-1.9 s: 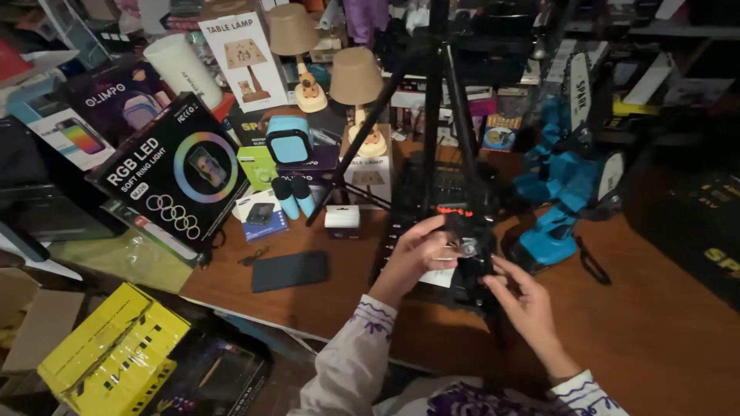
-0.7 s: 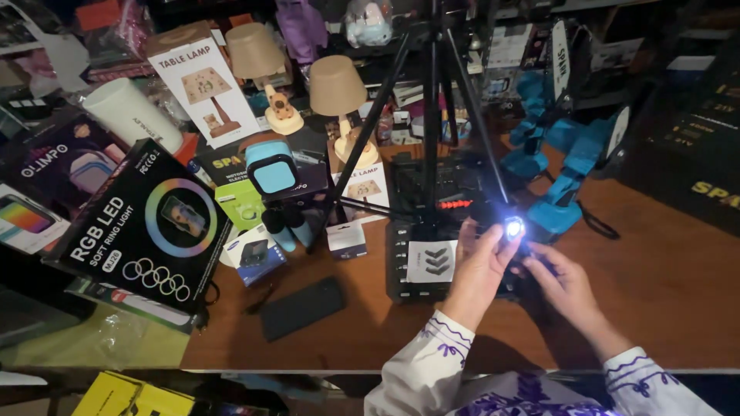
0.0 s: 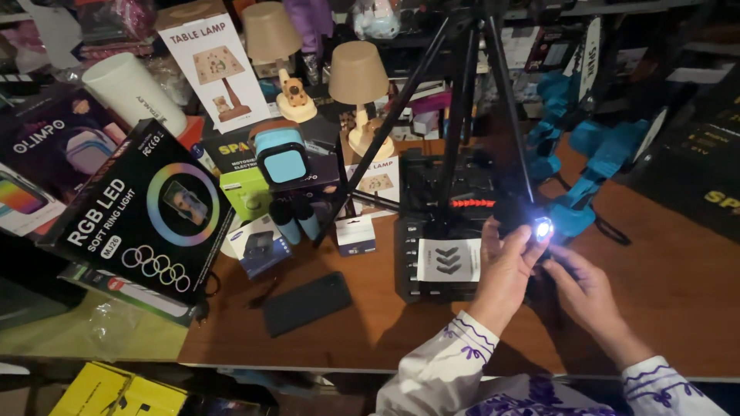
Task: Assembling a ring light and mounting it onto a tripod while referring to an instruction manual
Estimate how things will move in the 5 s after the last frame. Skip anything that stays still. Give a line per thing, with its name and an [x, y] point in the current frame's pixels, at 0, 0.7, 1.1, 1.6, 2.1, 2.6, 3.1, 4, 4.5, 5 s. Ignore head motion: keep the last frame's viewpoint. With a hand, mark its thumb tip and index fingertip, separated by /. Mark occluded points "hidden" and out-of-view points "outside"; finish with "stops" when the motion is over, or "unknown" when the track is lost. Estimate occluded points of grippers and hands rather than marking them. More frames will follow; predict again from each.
small black LED light: [535, 226] [533, 227] [533, 227] [534, 228] [533, 226] [532, 225] [532, 228] [566, 214] [564, 196] [571, 190]
left hand: [526, 229]/[506, 219] [527, 229]/[511, 214] [527, 231]/[509, 216] [528, 231]/[513, 216] [527, 229]/[511, 214] [524, 229]/[509, 218] [511, 244]/[488, 216] [559, 221]/[519, 191] [553, 216]/[510, 181] [557, 213]/[513, 183]
right hand: [549, 265]/[545, 244] [549, 268]/[545, 247] [548, 268]/[543, 245] [549, 270]/[546, 248] [550, 268]/[545, 245] [549, 268]/[545, 246] [544, 276]/[541, 256] [543, 273]/[536, 257] [537, 265]/[530, 248] [539, 267]/[533, 250]

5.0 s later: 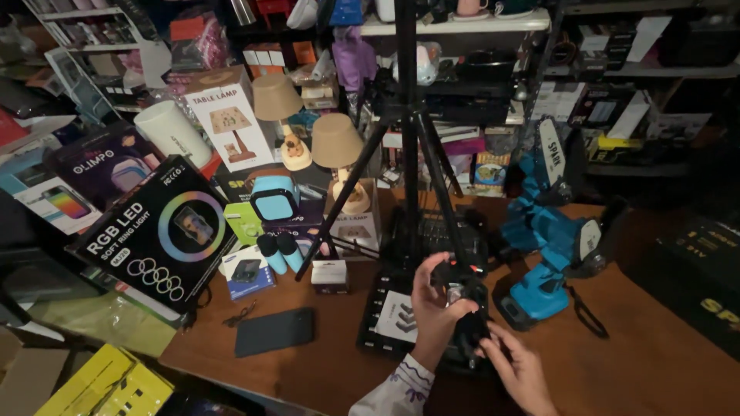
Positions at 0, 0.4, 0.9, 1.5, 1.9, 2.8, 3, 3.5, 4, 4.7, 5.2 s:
small black LED light: [457, 289] [452, 289] [452, 288] [433, 234] [434, 240] stops
small white and navy charger box: [330, 276] [330, 276] [330, 276] [330, 276] [330, 276] [330, 276] [330, 276] [337, 276] [354, 285] [398, 331] [387, 339]
left hand: [479, 301]/[442, 262] [476, 287]/[453, 259] [479, 286]/[433, 249] [426, 220]/[410, 203] [456, 245]/[419, 205] [322, 329]/[319, 316] [332, 308]/[324, 290] [334, 295]/[337, 273] [348, 302]/[343, 273] [376, 358]/[383, 344] [364, 383]/[353, 328]
right hand: [487, 345]/[487, 326] [486, 345]/[486, 325] [485, 346]/[485, 327] [485, 346]/[488, 325] [487, 347]/[488, 327] [481, 400]/[468, 402] [473, 402]/[460, 396] [370, 387]/[368, 380] [377, 359]/[386, 342] [385, 339]/[408, 306] [370, 355]/[403, 314]

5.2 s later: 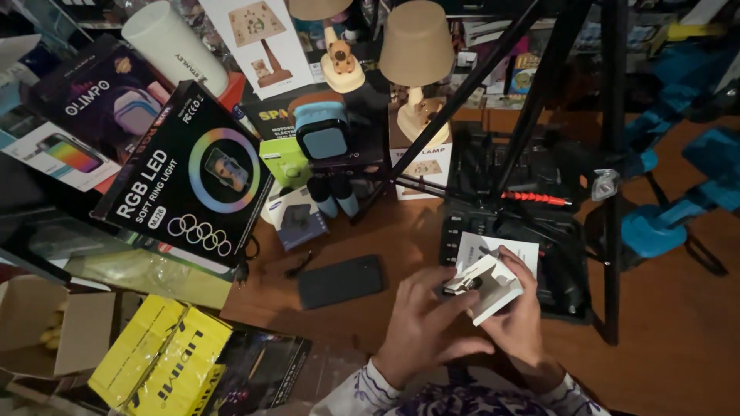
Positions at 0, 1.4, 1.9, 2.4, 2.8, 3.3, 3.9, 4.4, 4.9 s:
small white and navy charger box: [486, 288] [480, 276] [481, 286] [480, 284] [469, 268] [465, 286] [479, 270] [457, 268] [419, 227]
left hand: [492, 349]/[475, 290] [485, 294]/[464, 276] [479, 302]/[467, 279] [481, 301]/[466, 278] [468, 291]/[470, 261] [451, 292]/[455, 273] [467, 292]/[484, 268] [457, 284]/[463, 268] [429, 250]/[425, 220]
right hand: [469, 306]/[507, 261] [471, 298]/[499, 260] [469, 300]/[495, 274] [470, 307]/[490, 274] [465, 303]/[486, 256] [473, 304]/[482, 277] [482, 300]/[503, 273] [465, 297]/[478, 269] [468, 304]/[489, 266]

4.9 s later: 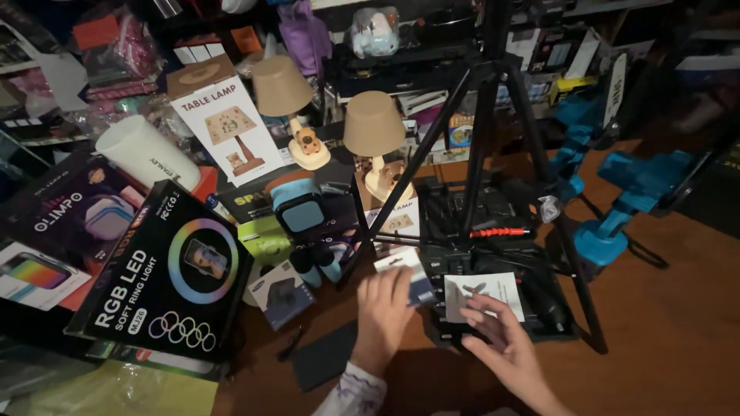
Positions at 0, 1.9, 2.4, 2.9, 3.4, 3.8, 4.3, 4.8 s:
small white and navy charger box: [406, 277] [383, 272] stops
small white and navy charger box: hidden hidden [465, 350] [464, 355] [469, 344] [476, 329] [472, 316] [473, 316]
left hand: [419, 298]/[410, 269] [450, 334]/[441, 316] [475, 392]/[471, 310] [472, 405]/[477, 306] [486, 408]/[487, 303] [500, 390]/[485, 287] [467, 307]/[476, 282] [481, 324]/[466, 281]

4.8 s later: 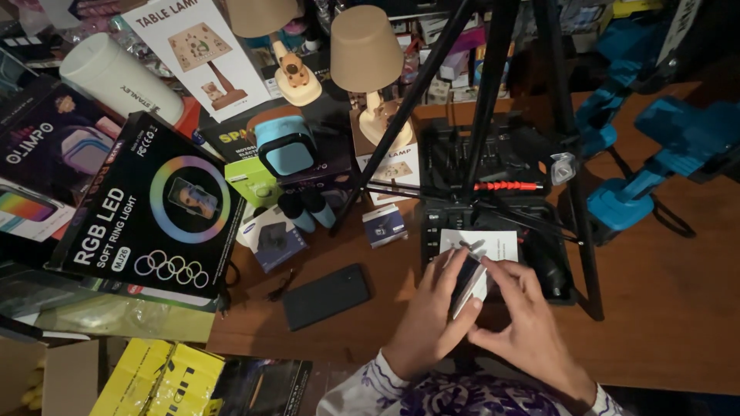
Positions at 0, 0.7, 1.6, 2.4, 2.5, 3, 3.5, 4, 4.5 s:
small white and navy charger box: [468, 284] [464, 284] [440, 305] [444, 301] [445, 301] [446, 309] [453, 279] [453, 277] [451, 285]
left hand: [474, 297]/[465, 248] [466, 300]/[472, 254] [444, 351]/[456, 280] [458, 358]/[453, 271] [461, 348]/[452, 272] [459, 349]/[451, 277] [458, 308]/[447, 265] [451, 300]/[440, 287] [448, 299]/[436, 275]
right hand: [473, 325]/[485, 261] [464, 326]/[482, 267] [467, 334]/[453, 305] [453, 337]/[458, 293] [453, 334]/[458, 294] [454, 345]/[462, 304] [454, 324]/[466, 295] [453, 338]/[461, 302] [449, 335]/[454, 303]

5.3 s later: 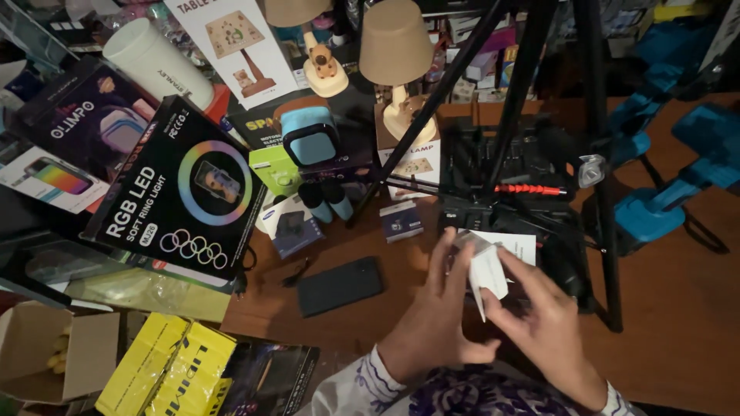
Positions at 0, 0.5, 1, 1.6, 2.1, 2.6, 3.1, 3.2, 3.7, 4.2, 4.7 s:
small white and navy charger box: [482, 272] [487, 270] [490, 277] [485, 278] [482, 273] [483, 283] [478, 286] [479, 282] [466, 271] [474, 281] [470, 284]
left hand: [498, 342]/[473, 240] [494, 293]/[481, 251] [488, 279]/[492, 252] [492, 284]/[486, 248] [499, 304]/[478, 246] [485, 316]/[465, 247] [480, 323]/[463, 251] [478, 316]/[462, 248] [469, 304]/[446, 235] [473, 302]/[462, 245] [473, 307]/[459, 242]
right hand: [485, 299]/[502, 255] [486, 301]/[503, 256] [485, 298]/[509, 249] [484, 298]/[500, 246] [490, 294]/[496, 244] [529, 281]/[516, 240] [513, 287]/[500, 256] [504, 294]/[501, 260] [484, 321]/[482, 312] [493, 304]/[477, 284] [495, 310]/[493, 296]

